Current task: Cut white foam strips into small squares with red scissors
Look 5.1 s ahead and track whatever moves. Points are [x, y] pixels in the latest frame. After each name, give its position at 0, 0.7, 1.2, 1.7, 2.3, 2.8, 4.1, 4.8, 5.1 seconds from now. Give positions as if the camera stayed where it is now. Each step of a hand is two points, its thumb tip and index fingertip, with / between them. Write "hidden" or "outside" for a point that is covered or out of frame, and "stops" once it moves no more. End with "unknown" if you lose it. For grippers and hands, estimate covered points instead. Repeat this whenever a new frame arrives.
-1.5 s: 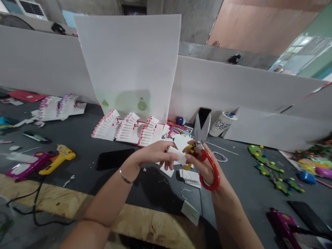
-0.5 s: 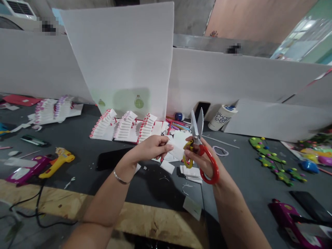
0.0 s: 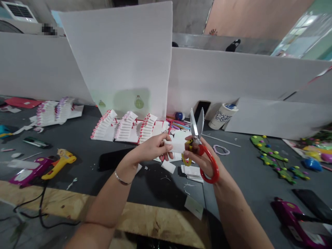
red and yellow scissors: [197, 145] [192, 164] [190, 169] [189, 171] [190, 171] [188, 170] [197, 162] [208, 160] [201, 161]
small white foam piece: [177, 145] [168, 144] [167, 154] [168, 156] [167, 155] [167, 157] [175, 165] [180, 164] [180, 160]
left hand: [174, 148]/[170, 147] [173, 146]/[173, 146] [172, 154]/[172, 154] [173, 156]/[174, 156] [173, 156]/[173, 156] [173, 156]/[172, 157] [179, 170]/[179, 167] [179, 165]/[176, 166] [179, 161]/[178, 162]
right hand: [184, 151]/[188, 142] [191, 170]/[184, 164] [186, 180]/[185, 176] [187, 180]/[186, 178] [186, 181]/[185, 178] [187, 180]/[185, 179] [185, 169]/[189, 159] [194, 161]/[199, 155] [188, 163]/[193, 155]

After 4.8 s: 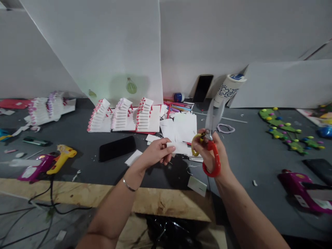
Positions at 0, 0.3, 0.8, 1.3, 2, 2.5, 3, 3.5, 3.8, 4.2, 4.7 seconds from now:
red and yellow scissors: [209, 140] [200, 142] [201, 145] [188, 148] [186, 148] [186, 147] [194, 143] [202, 140] [208, 140] [203, 141] [230, 129]
small white foam piece: [178, 148] [178, 144] [172, 139] [164, 136] [165, 136] [164, 136] [168, 136] [180, 147] [183, 141] [181, 147] [197, 153]
left hand: [178, 149]/[174, 150] [177, 145]/[176, 146] [175, 144]/[172, 134] [168, 139]/[163, 133] [169, 139]/[164, 133] [169, 140]/[163, 134] [169, 140]/[164, 134] [174, 150]/[176, 150] [180, 148]/[179, 141] [183, 150]/[179, 148] [188, 148]/[188, 147]
right hand: [193, 143]/[198, 136] [187, 146]/[192, 137] [186, 149]/[191, 138] [178, 154]/[184, 142] [177, 155]/[182, 144] [177, 155]/[183, 144] [183, 149]/[190, 138] [187, 148]/[191, 138] [190, 145]/[197, 135] [188, 145]/[194, 138] [218, 129]/[223, 124]

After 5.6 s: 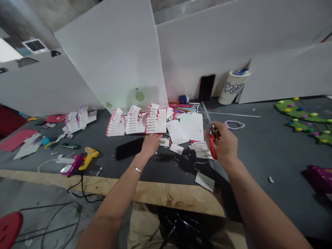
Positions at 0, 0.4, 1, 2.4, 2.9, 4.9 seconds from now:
red and yellow scissors: [211, 131] [204, 137] [199, 141] [196, 143] [202, 141] [215, 134]
small white foam piece: [163, 140] [159, 136] [162, 144] [181, 150] [186, 151] [199, 144]
left hand: [159, 143]/[163, 137] [158, 140]/[160, 134] [164, 143]/[162, 141] [174, 153]/[176, 153] [179, 157]/[181, 158] [176, 154]/[178, 146]
right hand: [207, 132]/[207, 126] [201, 138]/[200, 132] [195, 141]/[194, 136] [189, 149]/[188, 140] [190, 149]/[191, 141] [206, 138]/[210, 132]

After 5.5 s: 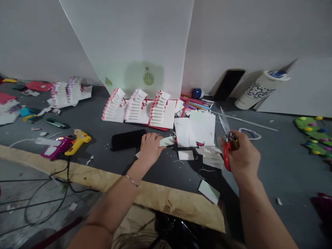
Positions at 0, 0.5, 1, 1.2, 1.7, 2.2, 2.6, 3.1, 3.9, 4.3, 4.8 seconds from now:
red and yellow scissors: [228, 140] [207, 146] [203, 151] [198, 155] [202, 152] [193, 156] [193, 156] [194, 156] [209, 149] [248, 136] [245, 136]
small white foam piece: [167, 142] [176, 143] [186, 152] [191, 161] [169, 141] [168, 145] [167, 144] [168, 144] [173, 143] [191, 150] [187, 143]
left hand: [164, 146]/[163, 139] [173, 142]/[179, 149] [183, 155]/[191, 155] [192, 170]/[195, 164] [174, 146]/[172, 147] [176, 151]/[174, 147] [176, 150]/[173, 147] [175, 150]/[172, 147] [177, 149]/[175, 149] [190, 153]/[184, 143] [190, 145]/[189, 143]
right hand: [221, 139]/[227, 133] [201, 148]/[202, 141] [195, 154]/[198, 145] [193, 159]/[191, 150] [192, 160]/[198, 146] [185, 166]/[189, 152] [187, 164]/[190, 152] [187, 168]/[190, 151] [200, 156]/[204, 144] [235, 136]/[246, 129] [235, 138]/[240, 129]

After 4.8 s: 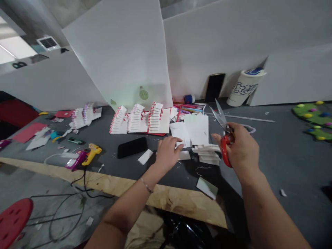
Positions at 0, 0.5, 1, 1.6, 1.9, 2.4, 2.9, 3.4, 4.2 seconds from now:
red and yellow scissors: [226, 131] [214, 136] [197, 142] [196, 145] [196, 145] [196, 145] [197, 146] [197, 144] [195, 147]
small white foam piece: [145, 157] [153, 151] [172, 134] [172, 136] [172, 136] [172, 136] stops
left hand: [182, 146]/[182, 144] [153, 154]/[152, 154] [174, 137]/[169, 135] [175, 139]/[170, 136] [175, 139]/[170, 136] [175, 140]/[170, 136] [177, 140]/[172, 136] stops
right hand: [215, 133]/[223, 126] [204, 138]/[211, 130] [192, 148]/[196, 140] [190, 152]/[193, 144] [190, 152]/[194, 145] [190, 153]/[194, 145] [189, 153]/[195, 146] [188, 154]/[193, 143] [188, 154]/[193, 146]

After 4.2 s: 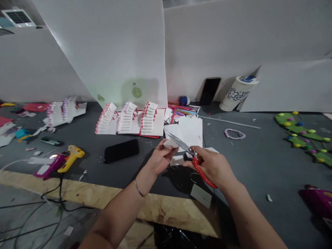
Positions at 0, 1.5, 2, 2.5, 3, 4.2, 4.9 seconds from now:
small white foam piece: [171, 143] [162, 139] [163, 140] [164, 140] [165, 142] [169, 143] [170, 144]
left hand: [174, 147]/[169, 142] [165, 140]/[160, 138] [165, 139]/[161, 138] [166, 140]/[162, 138] [169, 142]/[164, 140] [172, 144]/[169, 142] [172, 144]/[169, 142]
right hand: [184, 162]/[189, 152] [185, 162]/[188, 151] [184, 164]/[188, 153] [183, 166]/[187, 153] [183, 164]/[187, 152] [183, 161]/[186, 152] [186, 156]/[190, 149]

